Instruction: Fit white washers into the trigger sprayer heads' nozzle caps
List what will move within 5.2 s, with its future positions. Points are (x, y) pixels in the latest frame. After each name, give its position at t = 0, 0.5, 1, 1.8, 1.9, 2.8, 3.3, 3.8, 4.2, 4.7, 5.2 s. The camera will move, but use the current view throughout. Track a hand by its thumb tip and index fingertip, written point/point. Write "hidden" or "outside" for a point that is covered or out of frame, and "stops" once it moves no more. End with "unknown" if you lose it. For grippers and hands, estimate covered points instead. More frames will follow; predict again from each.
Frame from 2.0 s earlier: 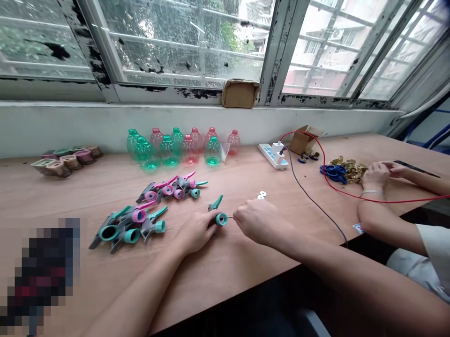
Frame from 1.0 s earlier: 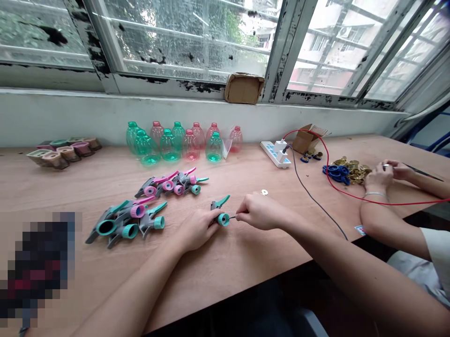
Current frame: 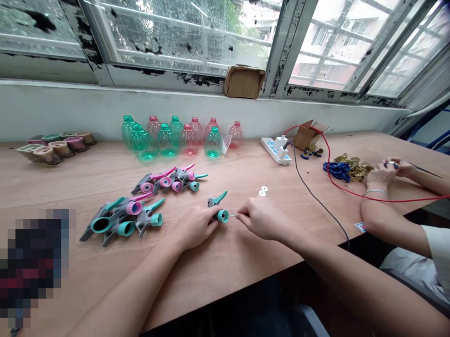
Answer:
metal tweezers: (234, 215) (235, 217) (233, 215) (232, 211) (232, 212) (276, 187) (263, 184) (214, 225) (176, 238) (242, 202) (237, 214)
teal and grey sprayer head: (219, 211) (218, 211) (216, 208) (215, 206) (216, 208) (209, 215) (184, 220) (178, 223) (172, 218) stops
pink and grey sprayer head: (144, 184) (144, 184) (144, 184) (144, 184) (144, 184) (144, 184) (144, 184) (142, 186) (137, 167) (221, 204) (223, 211)
white washer: hidden hidden (219, 213) (218, 209) (219, 209) (265, 188) hidden hidden hidden hidden hidden
white washer: hidden hidden hidden hidden hidden hidden hidden hidden (140, 168) (225, 207) (227, 215)
left hand: (219, 221)/(225, 219) (217, 220)/(223, 219) (215, 218)/(218, 222) (219, 214)/(217, 219) (219, 215)/(218, 220) (206, 225)/(211, 222) (186, 224)/(180, 225) (139, 190)/(150, 186) (143, 174)/(143, 172) (224, 212)/(227, 208) (225, 220)/(230, 216)
right hand: (240, 215)/(248, 226) (238, 216)/(242, 227) (237, 216)/(235, 224) (234, 213)/(237, 226) (234, 213)/(237, 227) (276, 189)/(275, 190) (261, 186)/(259, 188) (218, 229)/(217, 228) (181, 248)/(172, 234) (245, 206)/(236, 204) (250, 215)/(249, 223)

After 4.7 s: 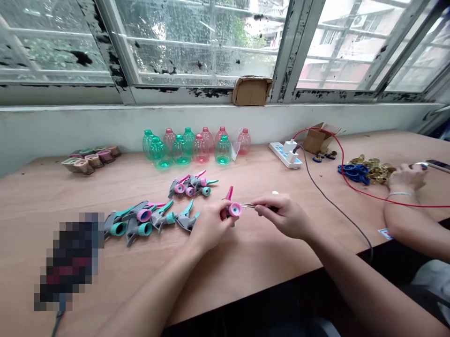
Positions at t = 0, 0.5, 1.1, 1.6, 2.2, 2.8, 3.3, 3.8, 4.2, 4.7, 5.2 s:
metal tweezers: (252, 205) (247, 217) (248, 220) (246, 218) (245, 216) (245, 216) (244, 216) (275, 194) (285, 191) (267, 203) (263, 205)
pink and grey sprayer head: (231, 208) (234, 215) (232, 214) (230, 212) (229, 211) (229, 211) (231, 215) (233, 216) (233, 217) (153, 194) (156, 193)
white washer: (236, 211) (238, 219) (234, 218) (233, 215) (232, 213) (232, 213) (234, 216) (267, 192) (275, 193) hidden hidden
left hand: (234, 215)/(237, 212) (235, 223)/(240, 219) (232, 222)/(237, 222) (235, 218)/(236, 218) (235, 218)/(236, 218) (235, 218)/(235, 219) (237, 219)/(238, 221) (237, 224)/(239, 223) (239, 226)/(242, 226) (157, 197)/(153, 197) (174, 192)/(180, 186)
right hand: (255, 209)/(246, 208) (260, 218)/(259, 226) (250, 221)/(257, 234) (247, 218)/(251, 233) (247, 218)/(252, 232) (246, 216)/(252, 233) (244, 217)/(241, 224) (275, 197)/(273, 201) (285, 192)/(285, 194) (267, 205)/(263, 205) (266, 207)/(261, 208)

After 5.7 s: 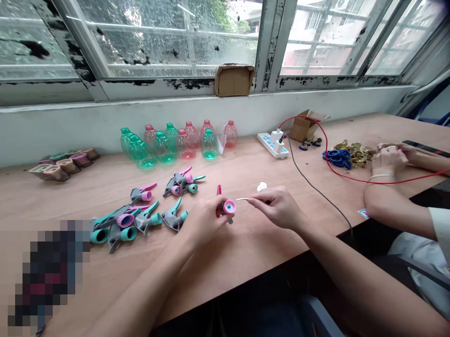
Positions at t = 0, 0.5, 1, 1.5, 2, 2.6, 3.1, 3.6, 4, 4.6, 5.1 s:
metal tweezers: (246, 198) (246, 214) (243, 212) (244, 220) (241, 216) (240, 212) (240, 209) (270, 187) (274, 184) (261, 200) (242, 202)
pink and grey sprayer head: (226, 206) (232, 214) (229, 213) (228, 215) (225, 212) (223, 210) (227, 212) (181, 195) (145, 204) stops
pink and grey sprayer head: (174, 186) (174, 186) (174, 186) (174, 186) (174, 186) (174, 186) (174, 186) (174, 186) (174, 186) (163, 190) (198, 196)
white washer: (230, 207) (236, 217) (234, 216) (232, 219) (229, 215) (228, 212) (231, 209) (261, 186) hidden hidden hidden
left hand: (230, 213)/(230, 210) (233, 222)/(236, 220) (231, 221)/(233, 223) (228, 223)/(230, 227) (231, 218)/(232, 222) (230, 215)/(232, 219) (234, 218)/(236, 220) (183, 201)/(187, 195) (150, 204)/(154, 197) (165, 197)/(164, 195) (200, 202)/(198, 201)
right hand: (250, 201)/(252, 211) (254, 214)/(262, 223) (255, 216)/(254, 222) (245, 218)/(258, 231) (243, 216)/(247, 230) (241, 214)/(251, 230) (241, 213)/(242, 224) (270, 188)/(271, 191) (271, 183)/(274, 186) (265, 204)/(260, 204) (248, 204)/(243, 206)

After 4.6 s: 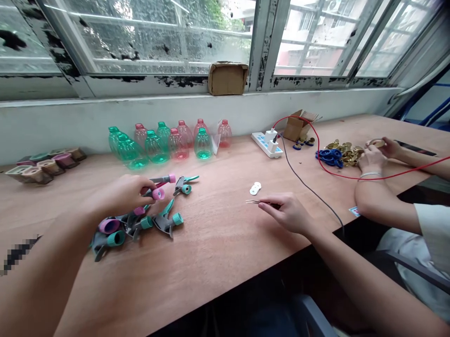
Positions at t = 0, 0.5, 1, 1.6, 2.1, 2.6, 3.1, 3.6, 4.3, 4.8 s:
metal tweezers: (255, 201) (236, 203) (236, 214) (235, 223) (234, 221) (241, 225) (237, 219) (235, 220) (237, 220) (263, 190)
pink and grey sprayer head: (155, 192) (191, 198) (222, 218) (222, 220) (222, 220) (226, 226) (220, 219) (219, 219) (220, 221) (145, 196)
white washer: hidden hidden (225, 221) (225, 223) (225, 222) (229, 230) (222, 220) (222, 221) (225, 220) (249, 191)
left hand: (157, 199)/(156, 197) (193, 204)/(192, 203) (224, 225)/(229, 225) (224, 226)/(229, 228) (222, 226)/(225, 227) (226, 232)/(230, 234) (225, 224)/(228, 224) (224, 225)/(227, 224) (224, 226)/(228, 226) (147, 200)/(144, 195)
right hand: (260, 205)/(255, 205) (242, 206)/(237, 207) (243, 214)/(249, 222) (238, 223)/(248, 235) (244, 220)/(247, 228) (245, 223)/(259, 230) (240, 222)/(243, 234) (239, 222)/(243, 232) (238, 223)/(234, 229) (262, 189)/(267, 195)

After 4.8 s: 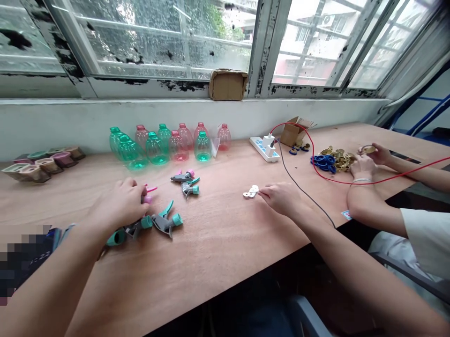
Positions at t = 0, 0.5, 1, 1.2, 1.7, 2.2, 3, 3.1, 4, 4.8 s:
metal tweezers: (261, 192) (249, 201) (249, 195) (254, 195) (239, 215) (238, 217) (237, 221) (237, 221) (237, 216) (251, 203)
pink and grey sprayer head: (145, 197) hidden hidden hidden (161, 190) stops
pink and grey sprayer head: (183, 177) (190, 173) (182, 171) (198, 169) (230, 215) (226, 216) (223, 215) (223, 215) (223, 215) (216, 207)
white washer: hidden hidden hidden hidden (233, 218) (230, 219) (227, 218) (227, 218) (227, 217) (242, 202)
left hand: (146, 200)/(144, 196) (198, 175)/(189, 179) (188, 176)/(185, 176) (203, 177)/(201, 174) (228, 223)/(235, 221) (225, 222)/(231, 224) (225, 221)/(231, 220) (225, 222)/(231, 219) (228, 220)/(230, 219) (216, 213)/(219, 213)
right hand: (260, 191)/(264, 197) (247, 204)/(243, 203) (249, 199)/(245, 195) (257, 199)/(250, 197) (242, 217)/(250, 224) (251, 219)/(251, 227) (241, 222)/(244, 231) (241, 223)/(244, 229) (240, 218)/(236, 222) (252, 206)/(248, 206)

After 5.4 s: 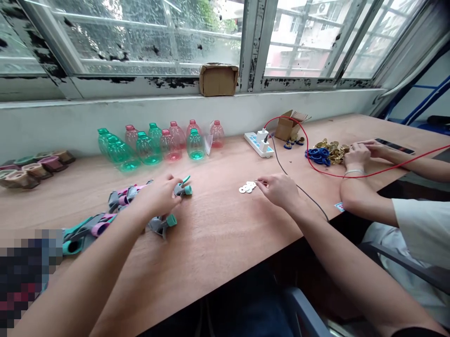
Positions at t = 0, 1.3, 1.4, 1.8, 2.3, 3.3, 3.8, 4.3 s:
metal tweezers: (258, 181) (228, 219) (227, 220) (225, 219) (225, 215) (257, 183) (214, 180) (206, 172)
teal and grey sprayer head: (184, 188) (214, 215) (213, 215) (211, 213) (211, 213) (211, 212) (174, 192) (151, 195)
white washer: hidden (218, 218) (216, 217) (214, 215) (214, 214) (248, 184) hidden hidden
left hand: (178, 196)/(182, 185) (209, 223)/(218, 218) (211, 222)/(219, 218) (211, 220)/(217, 214) (217, 220)/(217, 217) (214, 220)/(216, 218) (177, 202)/(180, 193) (155, 201)/(156, 197)
right hand: (257, 182)/(258, 184) (229, 218)/(237, 227) (230, 220)/(236, 230) (230, 220)/(233, 228) (227, 216)/(225, 225) (260, 184)/(262, 187) (218, 183)/(212, 182) (207, 189)/(203, 186)

